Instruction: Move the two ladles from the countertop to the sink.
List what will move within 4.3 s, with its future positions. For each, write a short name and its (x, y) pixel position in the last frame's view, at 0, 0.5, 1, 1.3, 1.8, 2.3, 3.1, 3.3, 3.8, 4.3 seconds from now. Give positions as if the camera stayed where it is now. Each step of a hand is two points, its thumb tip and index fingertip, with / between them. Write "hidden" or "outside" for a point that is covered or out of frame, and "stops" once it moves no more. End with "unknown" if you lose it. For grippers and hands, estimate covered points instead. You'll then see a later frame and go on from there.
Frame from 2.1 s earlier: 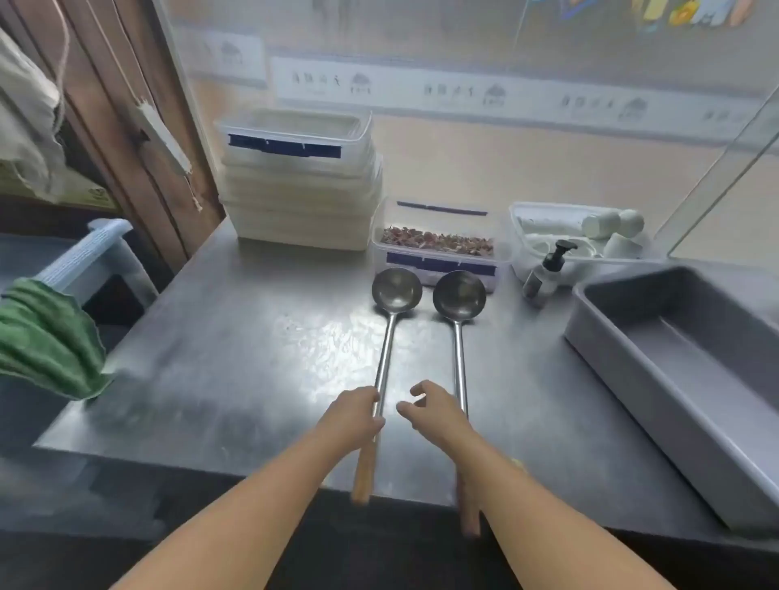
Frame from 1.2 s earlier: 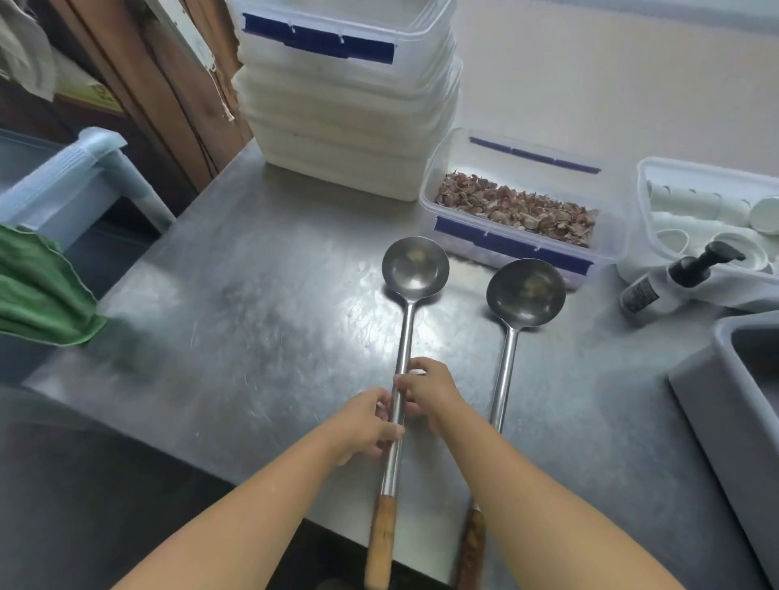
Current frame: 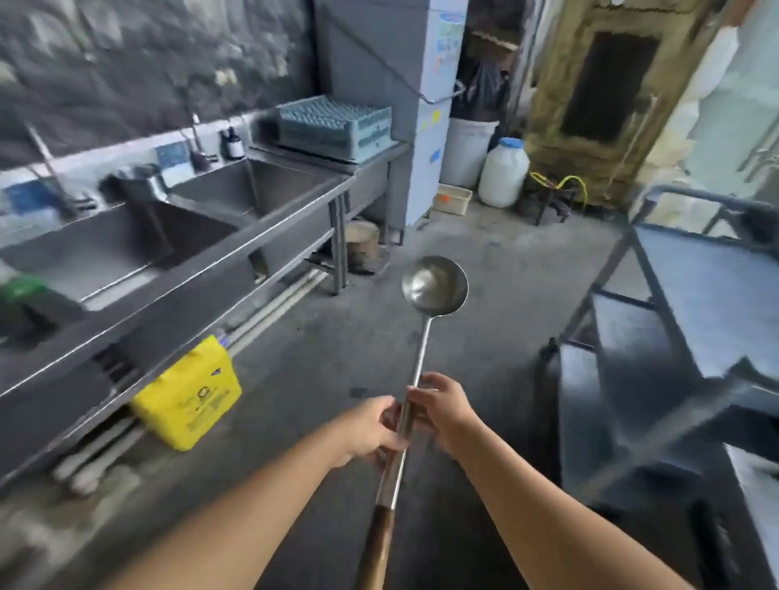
small steel ladle with light wooden handle: (411, 401) (107, 379) outside outside outside outside outside outside outside outside
left hand: (407, 451)/(405, 430) (135, 414)/(127, 398) outside outside outside outside outside outside outside outside
right hand: (408, 396)/(409, 391) (117, 381)/(107, 371) outside outside outside outside outside outside outside outside

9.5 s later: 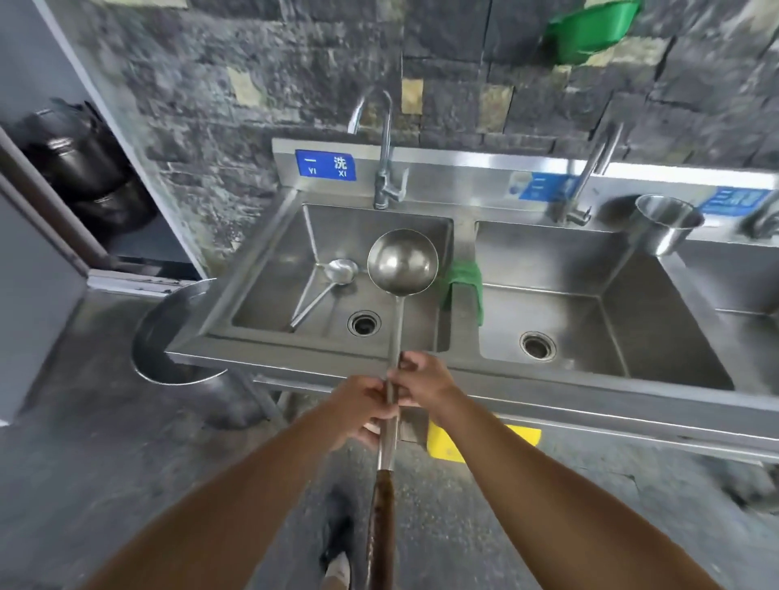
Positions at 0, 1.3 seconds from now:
large steel ladle with dark wooden handle: (392, 395) (375, 256)
left hand: (394, 412)/(397, 401) (383, 298)/(385, 298)
right hand: (384, 376)/(386, 366) (376, 296)/(379, 292)

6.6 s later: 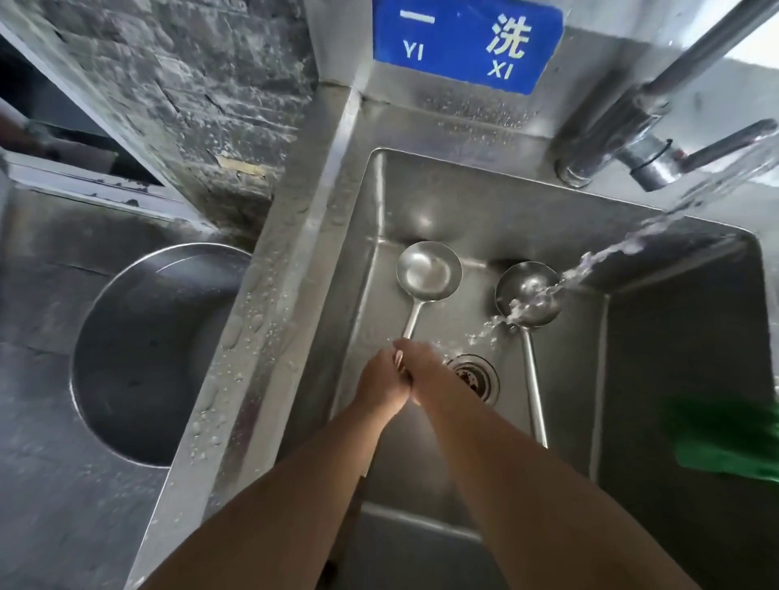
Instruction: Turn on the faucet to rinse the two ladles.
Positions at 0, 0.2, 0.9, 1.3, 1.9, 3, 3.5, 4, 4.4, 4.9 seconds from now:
small steel ladle with light wooden handle: (396, 371) (392, 377) (476, 344) (586, 345) (543, 331) (474, 342) (401, 335) (223, 424) (185, 372) (209, 380)
left hand: (404, 360)/(400, 363) (401, 372)/(399, 365) (506, 346)/(488, 325) (462, 338)/(461, 336) (440, 328)/(431, 320) (375, 346)/(365, 346) (314, 338)/(313, 326) (433, 343)/(407, 366) (419, 349)/(389, 351) (434, 351)/(398, 362)
right hand: (394, 341)/(387, 355) (394, 347)/(391, 356) (516, 313)/(509, 316) (630, 325)/(608, 320) (581, 309)/(571, 306) (441, 293)/(438, 325) (533, 330)/(513, 320) (416, 351)/(387, 342) (490, 361)/(498, 373) (489, 307)/(474, 305)

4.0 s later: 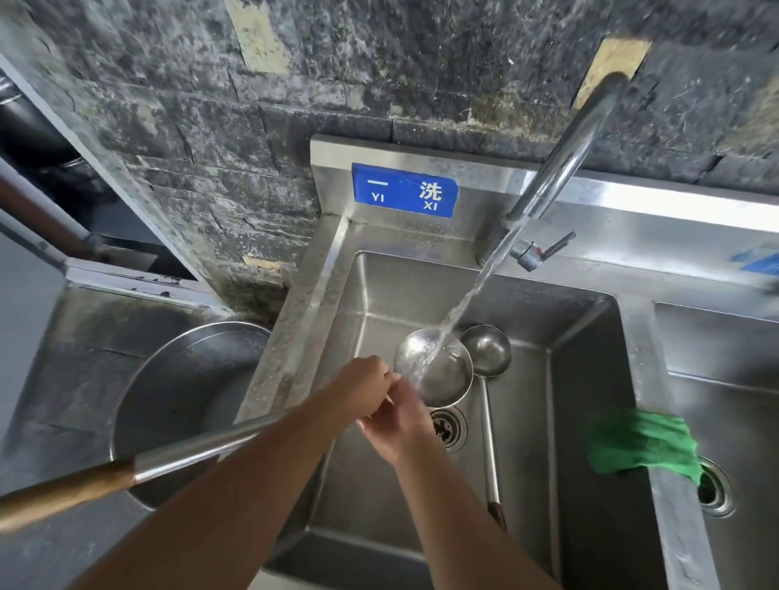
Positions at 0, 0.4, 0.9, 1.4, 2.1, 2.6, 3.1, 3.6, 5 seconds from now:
small steel ladle with light wooden handle: (256, 428) (235, 393) (254, 395) (364, 426) (267, 405) (378, 417) (370, 437) (350, 403) (367, 402)
left hand: (396, 371)/(380, 389) (384, 372)/(366, 376) (394, 373)/(372, 383) (409, 375)/(405, 388) (400, 385)/(388, 376) (411, 384)/(411, 399) (376, 462)/(378, 453) (362, 428)/(369, 427) (410, 443)/(417, 434)
right hand: (386, 378)/(366, 373) (437, 383)/(442, 391) (435, 347)/(426, 347) (402, 375)/(393, 372) (411, 367)/(406, 367) (409, 379)/(390, 386) (403, 356)/(395, 360) (365, 399)/(360, 387) (450, 412)/(444, 403)

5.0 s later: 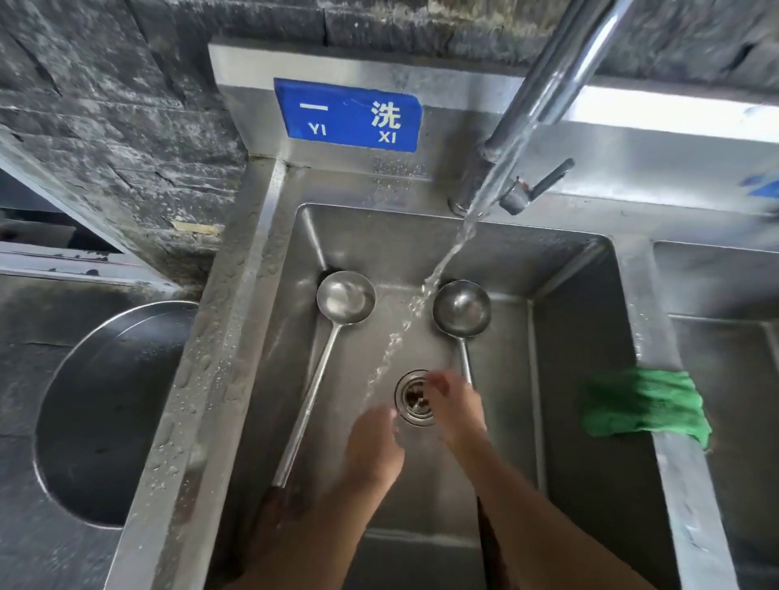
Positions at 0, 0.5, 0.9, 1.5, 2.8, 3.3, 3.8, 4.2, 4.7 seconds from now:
large steel ladle with dark wooden handle: (473, 420) (462, 437) (391, 373) (414, 350) (354, 370) (345, 362) (191, 407) (190, 395) (175, 372)
left hand: (387, 429)/(393, 416) (464, 489)/(470, 486) (360, 401)/(350, 398) (385, 360)/(372, 356) (314, 382)/(300, 372) (297, 371)/(295, 369) (333, 381)/(312, 380) (363, 355)/(337, 369) (347, 353)/(323, 350)
right hand: (429, 390)/(422, 379) (445, 430)/(440, 434) (375, 379)/(371, 378) (420, 322)/(408, 333) (482, 321)/(478, 344) (420, 318)/(408, 331) (383, 359)/(363, 349) (382, 371)/(362, 383) (416, 366)/(431, 372)

